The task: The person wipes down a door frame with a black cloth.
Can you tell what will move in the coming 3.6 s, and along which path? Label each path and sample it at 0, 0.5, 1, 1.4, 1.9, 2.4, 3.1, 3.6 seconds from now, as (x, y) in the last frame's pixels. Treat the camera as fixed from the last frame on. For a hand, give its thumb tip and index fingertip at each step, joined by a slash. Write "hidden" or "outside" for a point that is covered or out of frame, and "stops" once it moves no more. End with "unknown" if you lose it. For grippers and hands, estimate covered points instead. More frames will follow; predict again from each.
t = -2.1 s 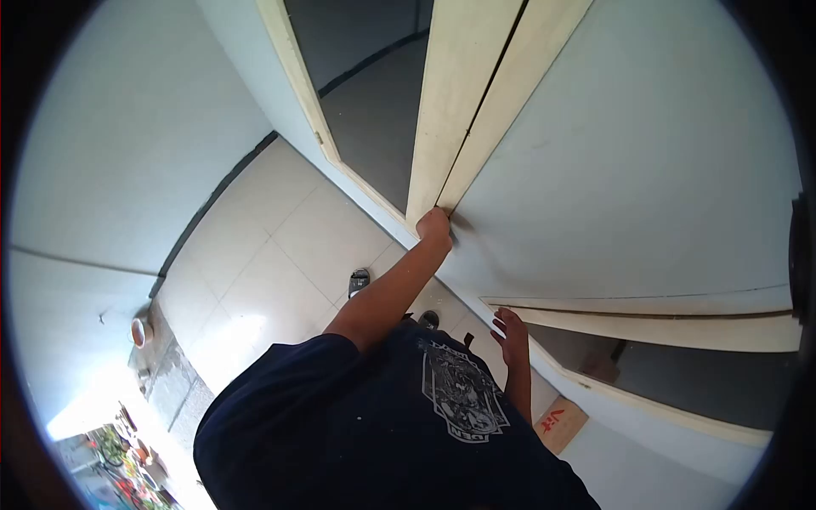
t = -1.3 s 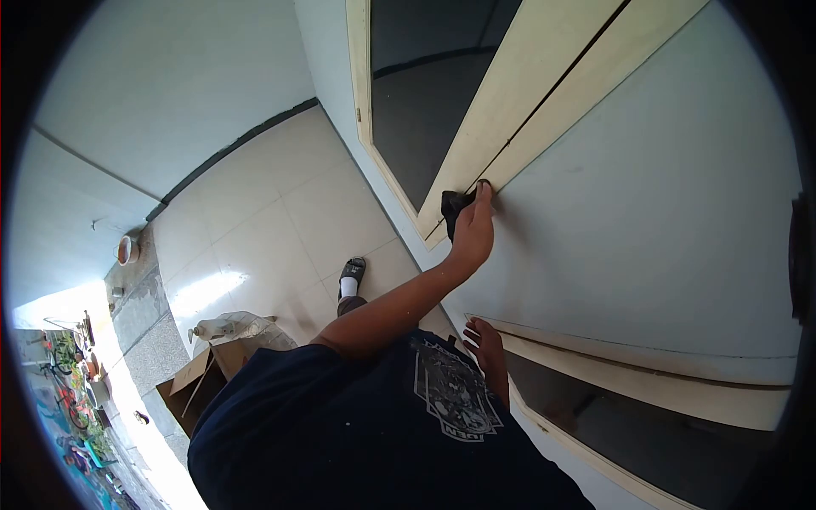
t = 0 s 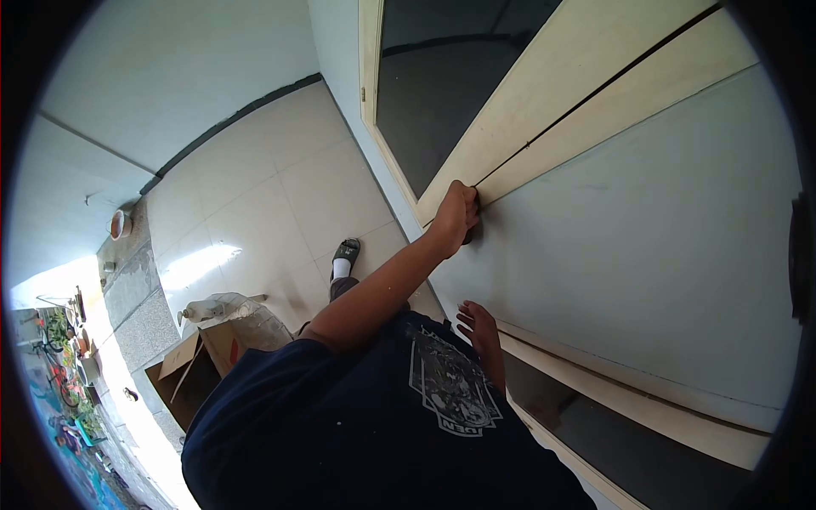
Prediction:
black cloth: (471, 224) (462, 233) (509, 217) (478, 229) (511, 197) (525, 182) (615, 57) (616, 76)
left hand: (468, 189)/(472, 202) (461, 177)/(472, 199) (514, 116)/(538, 156) (482, 148)/(488, 182) (522, 79)/(535, 130) (562, 66)/(549, 113) (691, 113)/(649, 80) (629, 160)/(666, 121)
right hand: (473, 305)/(465, 303) (475, 303)/(467, 300) (470, 292)/(460, 290) (471, 286)/(462, 284) (467, 297)/(460, 293) (466, 282)/(459, 281) (470, 281)/(463, 280) (478, 307)/(473, 302)

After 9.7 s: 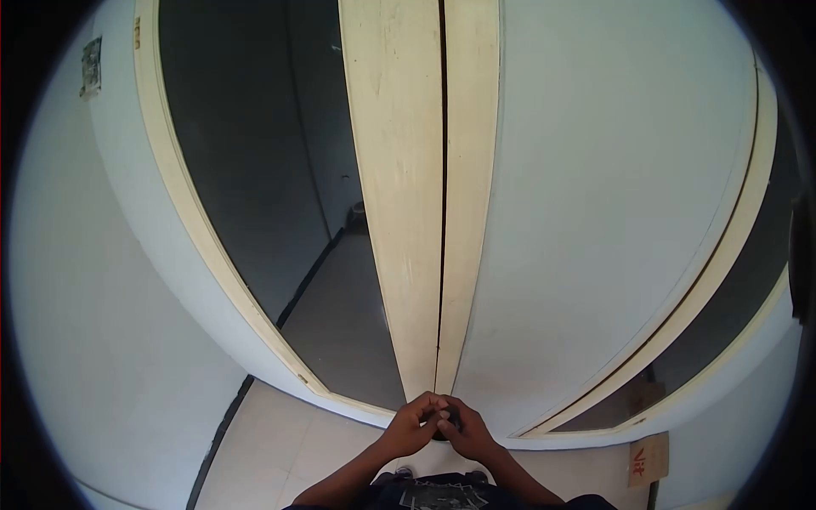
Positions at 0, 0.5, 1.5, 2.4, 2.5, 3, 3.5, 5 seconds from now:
black cloth: (441, 425) (425, 427) (427, 368) (434, 369) (435, 350) (421, 351) (413, 400) (488, 437)
left hand: (447, 419)/(448, 411) (428, 400)/(430, 390) (418, 370)/(437, 361) (432, 379)/(443, 370) (429, 365)/(442, 354) (415, 359)/(429, 345) (402, 430)/(412, 409) (461, 413)/(464, 414)
right hand: (437, 421)/(440, 398) (427, 416)/(424, 416) (454, 317)/(467, 308) (457, 326)/(458, 316) (465, 302)/(467, 292) (445, 310)/(447, 307) (435, 393)/(436, 388) (487, 429)/(482, 433)

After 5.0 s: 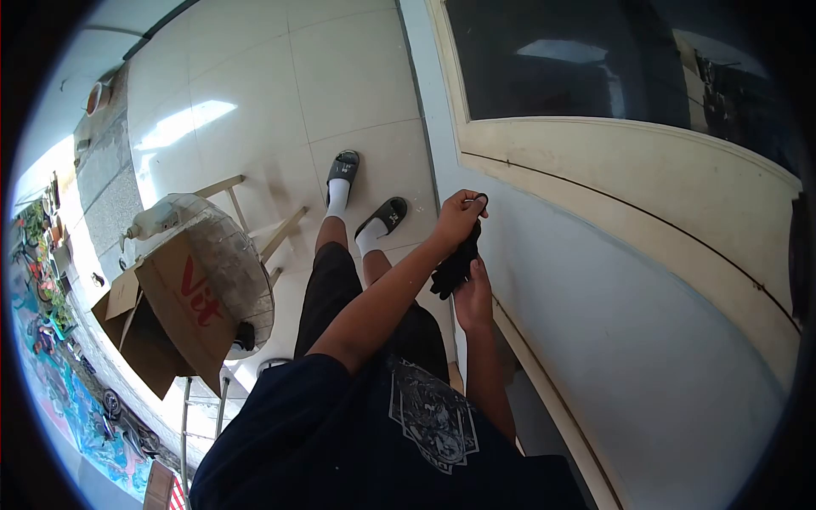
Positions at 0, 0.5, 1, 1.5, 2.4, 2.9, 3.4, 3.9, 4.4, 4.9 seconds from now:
black cloth: (459, 258) (472, 226) (467, 222) (467, 214) (464, 210) (468, 214) (462, 208) (464, 205) (466, 205) (474, 223)
left hand: (486, 198)/(483, 200) (489, 175)/(484, 179) (481, 177)/(478, 178) (478, 169)/(474, 170) (477, 174)/(473, 174) (480, 177)/(476, 177) (477, 171)/(473, 172) (468, 165)/(465, 165) (475, 167)/(473, 168) (487, 177)/(485, 178)
right hand: (476, 260)/(463, 246) (475, 235)/(467, 234) (460, 234)/(457, 231) (462, 225)/(461, 224) (450, 229)/(453, 225) (454, 231)/(455, 235) (450, 233)/(449, 231) (456, 230)/(452, 223) (377, 303)/(386, 288) (373, 293)/(389, 278)

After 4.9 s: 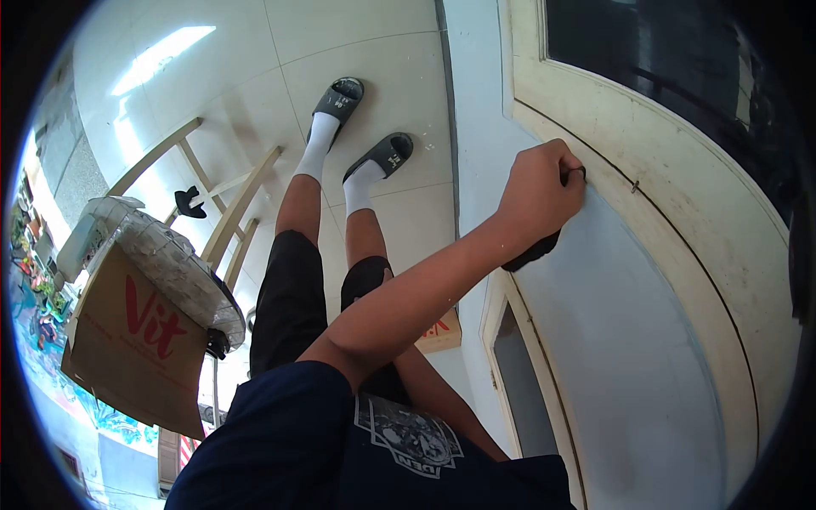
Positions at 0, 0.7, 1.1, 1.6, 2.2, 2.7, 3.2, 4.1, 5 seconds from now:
black cloth: (537, 244) (502, 173) (505, 195) (493, 177) (502, 189) (502, 191) (504, 193) (514, 130) (507, 147)
left hand: (573, 168)/(567, 165) (515, 119)/(511, 117) (530, 136)/(525, 135) (511, 123)/(508, 122) (525, 132)/(520, 131) (526, 135)/(523, 134) (530, 133)/(525, 133) (524, 128)/(524, 126) (522, 132)/(517, 131)

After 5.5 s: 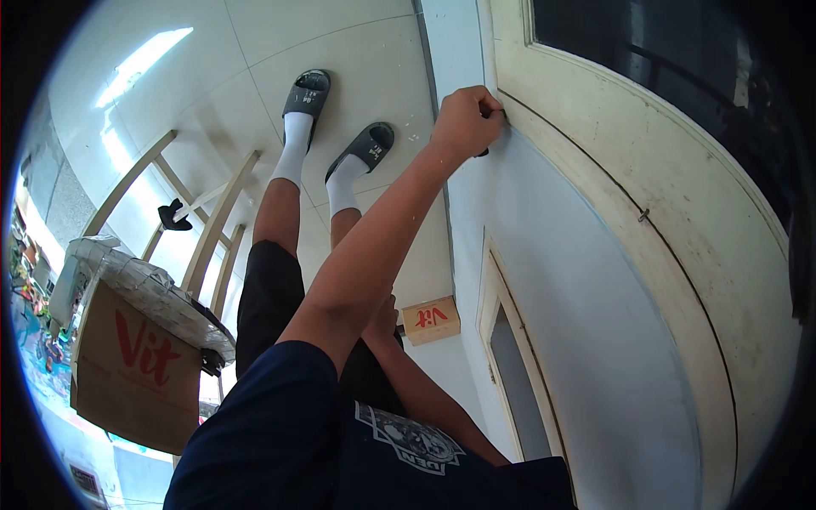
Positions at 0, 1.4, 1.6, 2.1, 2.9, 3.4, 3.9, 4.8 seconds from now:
black cloth: (483, 138) (472, 139) (480, 149) (453, 245) outside outside outside outside
left hand: (500, 114)/(494, 113) (495, 106)/(489, 103) (506, 111)/(502, 108) (476, 210)/(487, 180) outside outside outside outside
right hand: (344, 303)/(376, 274) (344, 303)/(373, 275) (345, 302)/(375, 274) (362, 291)/(396, 261) outside outside outside outside

